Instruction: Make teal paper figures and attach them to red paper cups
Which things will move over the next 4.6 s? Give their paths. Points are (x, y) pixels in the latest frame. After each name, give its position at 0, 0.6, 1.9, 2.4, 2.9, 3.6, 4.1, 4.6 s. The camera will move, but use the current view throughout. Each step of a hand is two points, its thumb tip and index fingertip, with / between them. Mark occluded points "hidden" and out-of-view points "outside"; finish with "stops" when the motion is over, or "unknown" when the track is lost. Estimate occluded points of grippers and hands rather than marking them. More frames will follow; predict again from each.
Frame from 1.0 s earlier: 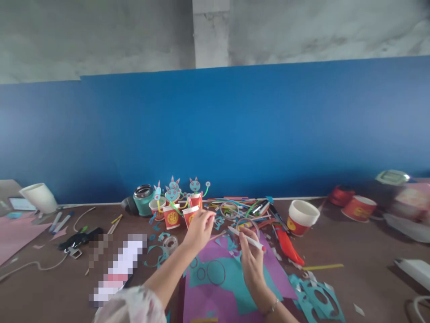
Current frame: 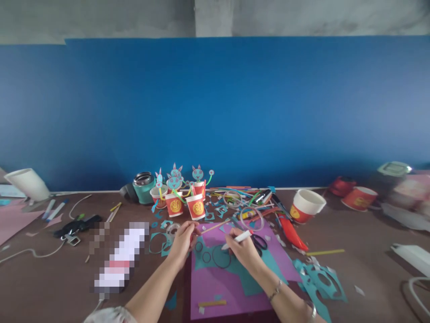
right hand: (225, 237)/(231, 246) (223, 243)/(229, 248) (224, 243)/(229, 248) (226, 245)/(231, 248) (225, 246)/(229, 249) (233, 237)/(238, 242) (231, 241)/(235, 245) (230, 239)/(235, 246)

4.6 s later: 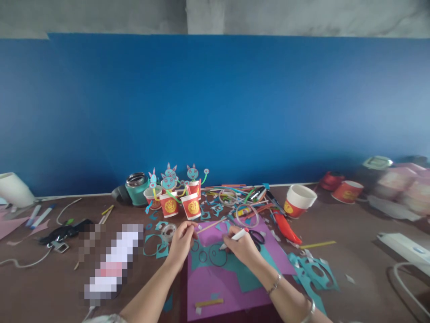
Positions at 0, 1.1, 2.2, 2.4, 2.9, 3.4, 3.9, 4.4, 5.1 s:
right hand: (226, 237)/(231, 244) (228, 242)/(231, 244) (219, 243)/(224, 248) (218, 242)/(225, 248) (217, 240)/(224, 246) (219, 239)/(225, 247) (226, 231)/(232, 238) (220, 240)/(226, 247) (229, 239)/(234, 242)

